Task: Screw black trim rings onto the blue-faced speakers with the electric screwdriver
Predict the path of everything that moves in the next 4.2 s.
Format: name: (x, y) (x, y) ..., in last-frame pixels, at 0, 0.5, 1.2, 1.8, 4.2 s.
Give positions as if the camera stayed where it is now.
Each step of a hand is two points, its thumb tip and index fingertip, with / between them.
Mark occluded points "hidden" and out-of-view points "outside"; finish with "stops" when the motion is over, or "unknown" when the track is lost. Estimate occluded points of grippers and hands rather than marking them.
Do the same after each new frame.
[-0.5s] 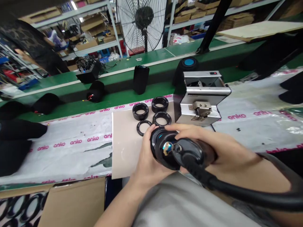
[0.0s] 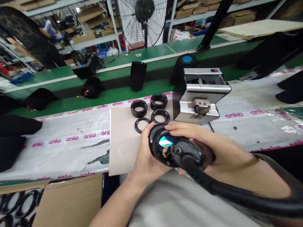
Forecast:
black electric screwdriver: (190, 155) (190, 137) (181, 132) outside hidden
black speaker with blue face: (164, 144) (165, 141) (164, 143) (170, 142) (193, 134)
black trim ring: (164, 143) (165, 140) (164, 142) (164, 143) (183, 134)
left hand: (182, 164)/(153, 124) (184, 165)/(151, 122) (184, 163)/(156, 124) (188, 154)/(168, 121) (215, 151)/(180, 110)
right hand: (177, 171)/(167, 135) (170, 159)/(164, 122) (177, 152)/(166, 129) outside/(300, 84) unknown

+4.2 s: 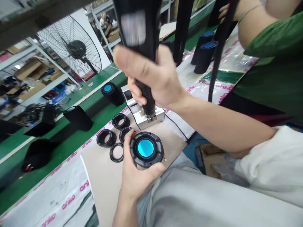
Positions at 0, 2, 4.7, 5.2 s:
black electric screwdriver: (141, 50) (139, 41) hidden hidden
left hand: (163, 160)/(132, 130) (160, 166)/(140, 132) unknown

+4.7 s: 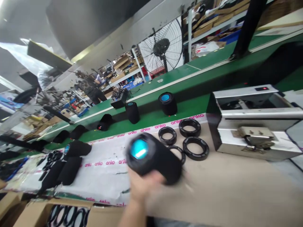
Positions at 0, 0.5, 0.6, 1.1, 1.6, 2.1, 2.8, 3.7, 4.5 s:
black electric screwdriver: hidden hidden hidden (289, 166) (219, 178) (194, 180) (287, 166) (194, 144) (213, 167)
black speaker with blue face: (132, 112) (132, 112) (132, 112) (128, 134) (152, 170) (165, 186) (168, 191) (169, 191) (190, 177)
black trim ring: (196, 148) (196, 148) (196, 148) (196, 148) (196, 148) (196, 148) (196, 148) (194, 150) (185, 178)

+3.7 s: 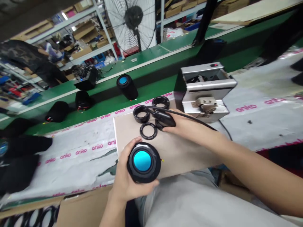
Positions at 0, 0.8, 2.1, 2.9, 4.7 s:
black electric screwdriver: (163, 119) (179, 131) hidden (299, 26) hidden
black speaker with blue face: (143, 162) (160, 146) (154, 147) (190, 140) (190, 137)
black trim ring: (163, 124) (159, 146) (154, 146) (194, 138) (194, 136)
left hand: (159, 181)/(135, 140) (178, 169)/(148, 131) (172, 158)/(147, 129) (224, 155)/(197, 117) (226, 156)/(194, 119)
right hand: (163, 127)/(159, 116) (163, 161)/(160, 129) unknown

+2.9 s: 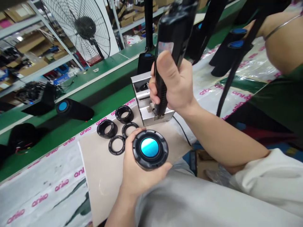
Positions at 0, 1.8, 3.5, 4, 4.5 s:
black speaker with blue face: (150, 149) (151, 143) (147, 138) (146, 137) (153, 142)
black trim ring: (150, 148) (149, 151) (146, 147) (142, 150) hidden
left hand: (171, 161)/(143, 130) (171, 162)/(143, 131) (166, 154)/(139, 128) stops

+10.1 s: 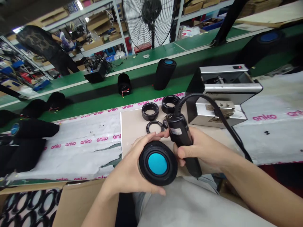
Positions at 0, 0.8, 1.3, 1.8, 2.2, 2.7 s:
black electric screwdriver: (184, 142) (151, 127) (190, 122) (199, 138) (205, 138) (203, 139)
black speaker with blue face: (158, 163) (152, 171) (159, 155) (168, 146) (173, 146) (171, 146)
black trim ring: (155, 128) (149, 125) (168, 129) (168, 149) (173, 148) (171, 148)
left hand: (167, 204)/(156, 135) (164, 182)/(149, 147) (181, 175)/(152, 137) (195, 175)/(158, 127) (194, 174)/(163, 130) (196, 177)/(161, 129)
right hand: (173, 153)/(163, 137) (153, 135)/(154, 127) (173, 143)/(167, 113) (183, 162)/(169, 130) (181, 160)/(173, 129) (182, 169)/(172, 129)

